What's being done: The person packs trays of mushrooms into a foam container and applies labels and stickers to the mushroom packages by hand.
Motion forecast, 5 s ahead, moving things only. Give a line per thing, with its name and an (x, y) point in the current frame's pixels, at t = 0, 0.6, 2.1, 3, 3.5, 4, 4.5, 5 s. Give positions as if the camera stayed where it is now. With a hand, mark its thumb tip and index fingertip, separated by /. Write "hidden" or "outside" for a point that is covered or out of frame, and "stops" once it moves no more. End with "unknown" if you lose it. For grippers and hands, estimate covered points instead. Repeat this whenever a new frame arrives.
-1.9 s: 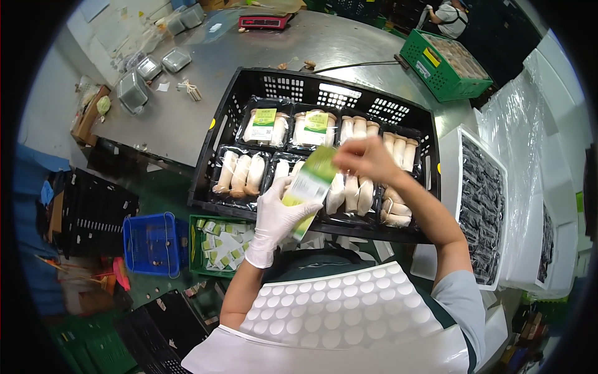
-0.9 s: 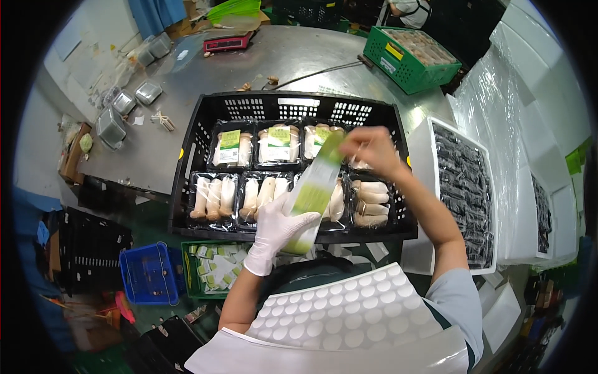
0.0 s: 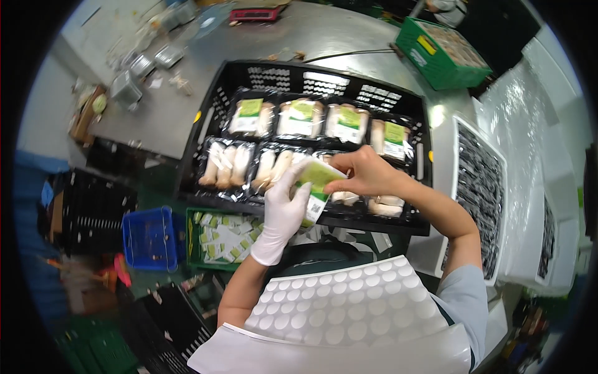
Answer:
folded strip of green and white labels: (314, 190) (190, 234) (275, 206) (302, 204) (333, 215) (344, 233) (392, 252) (407, 251)
green and white label: hidden hidden hidden hidden (406, 167) (394, 199) stops
left hand: (307, 185)/(306, 169) (202, 244)/(199, 233) (271, 201)/(264, 189) (302, 215)/(294, 187) (328, 230)/(322, 211) (342, 246)/(342, 229) (389, 254)/(387, 246) (403, 256)/(400, 249)
right hand: (329, 187)/(333, 172) (226, 175)/(235, 154) (282, 209)/(287, 199) (327, 204)/(328, 192) (404, 161)/(414, 156) (429, 188)/(438, 185) (458, 233)/(459, 224) (471, 230)/(469, 225)

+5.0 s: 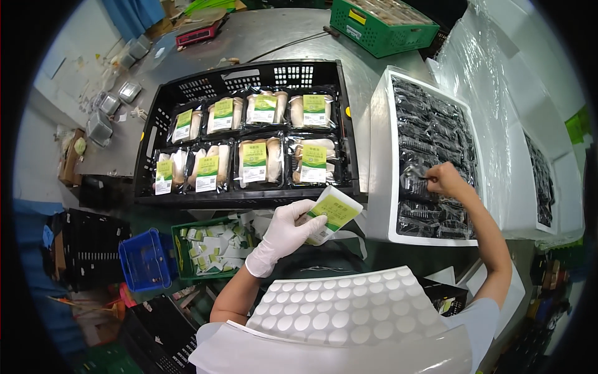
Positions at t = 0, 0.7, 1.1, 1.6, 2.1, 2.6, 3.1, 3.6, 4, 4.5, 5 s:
folded strip of green and white labels: (330, 214) (272, 206) (242, 215) (229, 214) (235, 213) (274, 201) (268, 196) (262, 190) (256, 185) (230, 192) (237, 202)
black tray of mushrooms: (418, 178) (333, 74) (246, 137) (259, 131) stops
black tray of mushrooms: hidden (316, 57) (233, 118) (214, 115) (180, 150) stops
black tray of mushrooms: hidden hidden hidden hidden hidden (412, 145) (319, 117) (308, 117) stops
green and white label: hidden hidden hidden hidden hidden hidden hidden hidden (348, 111) (315, 123) (299, 117)
left hand: (323, 219)/(323, 213) (273, 202)/(273, 181) (237, 195)/(237, 183) (224, 204)/(224, 205) (232, 202)/(233, 186) (262, 194)/(260, 191) (335, 185)/(335, 180) (328, 179)/(329, 174) (250, 187)/(252, 179) (227, 189)/(221, 171) (240, 188)/(232, 185)
right hand: (432, 182)/(430, 178) (367, 59)/(364, 54) (266, 147)/(267, 135) (224, 116)/(228, 107) (352, 130)/(356, 118) (417, 160)/(420, 149) (305, 132)/(313, 128) (286, 155)/(284, 154) (342, 111)/(361, 100) (315, 130)/(323, 108) (250, 157)/(256, 154)

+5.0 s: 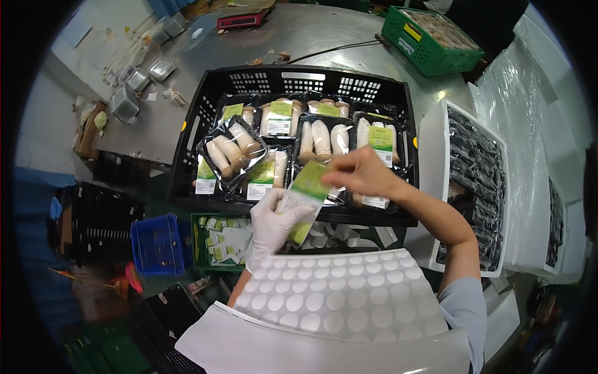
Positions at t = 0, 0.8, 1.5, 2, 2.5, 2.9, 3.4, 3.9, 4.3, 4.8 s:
folded strip of green and white labels: (301, 220) (275, 204) (218, 223) (261, 229) (221, 261) (209, 298) (238, 278) (239, 272) (231, 270) (237, 265)
sheet of small oval stickers: (335, 297) (335, 297) (335, 297) (335, 297) (335, 297) (318, 217) (336, 203) (327, 204) (301, 223) (309, 213)
green and white label: (306, 189) (321, 144) stops
left hand: (307, 206)/(296, 200) (270, 202)/(261, 187) (212, 237)/(217, 231) (239, 227)/(268, 233) (231, 241)/(281, 223) (195, 242)/(224, 185) (290, 199)/(281, 175) (279, 190)/(279, 183) (240, 191)/(245, 185) (243, 181)/(251, 173)
right hand: (326, 178)/(329, 174) (280, 203)/(283, 196) (227, 145)/(223, 121) (260, 200)/(282, 186) (410, 364)/(373, 344) (365, 180)/(364, 170) (349, 171)/(348, 154) (372, 110)/(373, 108) (377, 111)/(379, 110) (371, 104)/(373, 104)

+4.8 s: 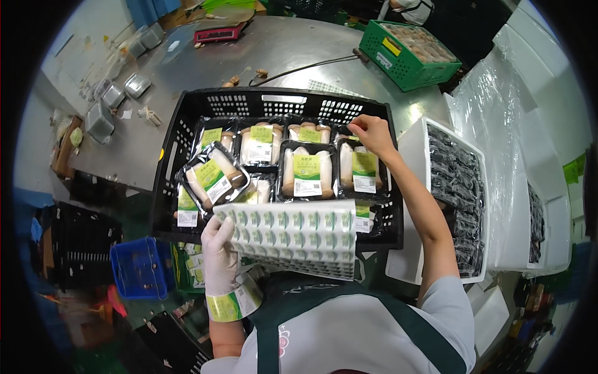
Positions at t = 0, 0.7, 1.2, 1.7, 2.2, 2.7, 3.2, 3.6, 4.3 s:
folded strip of green and white labels: (232, 303) (237, 308) (239, 314) (236, 315) (222, 313) (211, 313) (204, 316) (202, 321) (197, 324)
sheet of small oval stickers: (292, 237) (299, 219) (299, 222) (306, 244) (284, 249) (272, 253) (272, 252) (269, 254) (268, 258)
left hand: (229, 219)/(235, 209) (253, 223)/(242, 204) (231, 228)/(233, 230) (240, 231)/(240, 238) (216, 231)/(217, 244) (197, 239)/(200, 252) (189, 242)/(192, 257) (182, 253)/(187, 267) (180, 258)/(186, 268)
right hand: (352, 128)/(354, 127) (339, 210)/(339, 178) (336, 203)/(349, 211) (308, 236)/(314, 219) (323, 121)/(326, 124) (316, 122)/(329, 122) (270, 118)/(273, 113) (249, 113)/(255, 111) (218, 123)/(220, 117)

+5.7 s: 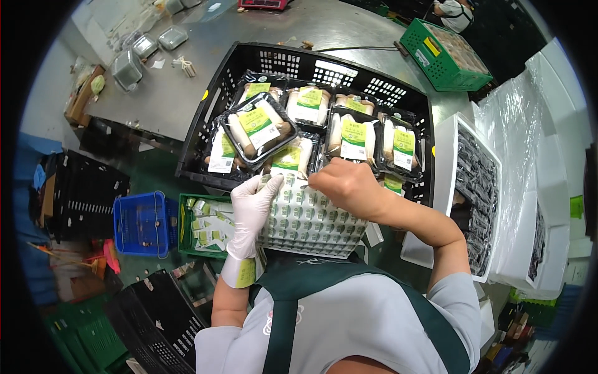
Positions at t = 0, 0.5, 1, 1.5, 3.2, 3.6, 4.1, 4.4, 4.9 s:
folded strip of green and white labels: (243, 271) (244, 269) (237, 265) (248, 213) (224, 293) (224, 294) (225, 288) stops
sheet of small oval stickers: (311, 217) (310, 215) (306, 215) (331, 222) (265, 234) (266, 231) (271, 229) (274, 227) (297, 226)
left hand: (277, 179)/(277, 188) (270, 181)/(268, 192) (270, 178)/(264, 193) (332, 179)/(323, 186) (201, 204)/(213, 210) (204, 204)/(215, 210) (210, 199)/(220, 206) (213, 195)/(224, 203) (246, 193)/(255, 191)
right hand: (325, 181)/(319, 178) (363, 119)/(373, 120) (406, 126)/(414, 122) (396, 174)/(394, 173) (395, 170)/(398, 166) (400, 166)/(398, 165) (395, 168)/(395, 167) (398, 160)/(401, 160) (387, 164)/(397, 166)

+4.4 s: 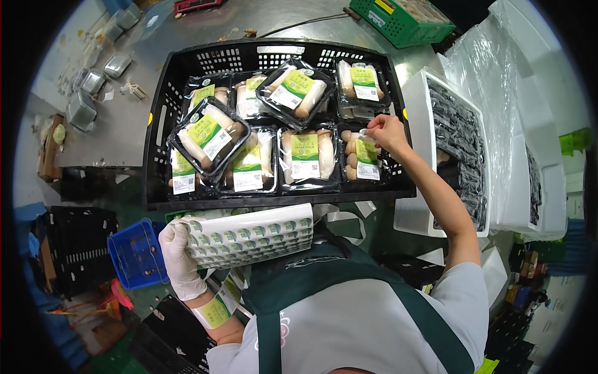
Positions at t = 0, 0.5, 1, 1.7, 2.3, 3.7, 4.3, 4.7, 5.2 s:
folded strip of green and white labels: (217, 309) (218, 311) (225, 307) (226, 303) (217, 305) (210, 313) (203, 308) (202, 313) (198, 315)
sheet of small oval stickers: (249, 237) (271, 231) (287, 228) (292, 222) (280, 232) (245, 228) (239, 227) (230, 231) (221, 232)
left hand: (179, 223)/(194, 225) (210, 211)/(219, 205) (247, 203)/(253, 193) (259, 196)/(257, 193) (243, 204)/(244, 206) (211, 206)/(213, 205) (203, 202)/(205, 203) (188, 214)/(191, 215) (174, 219)/(178, 221)
right hand: (369, 130)/(372, 129) (359, 136)/(371, 136) (362, 129)/(367, 128) (301, 156)/(304, 156) (313, 126)/(320, 129) (205, 189)/(208, 175) (257, 132)/(263, 136) (257, 134)/(268, 134) (198, 145)/(200, 142)

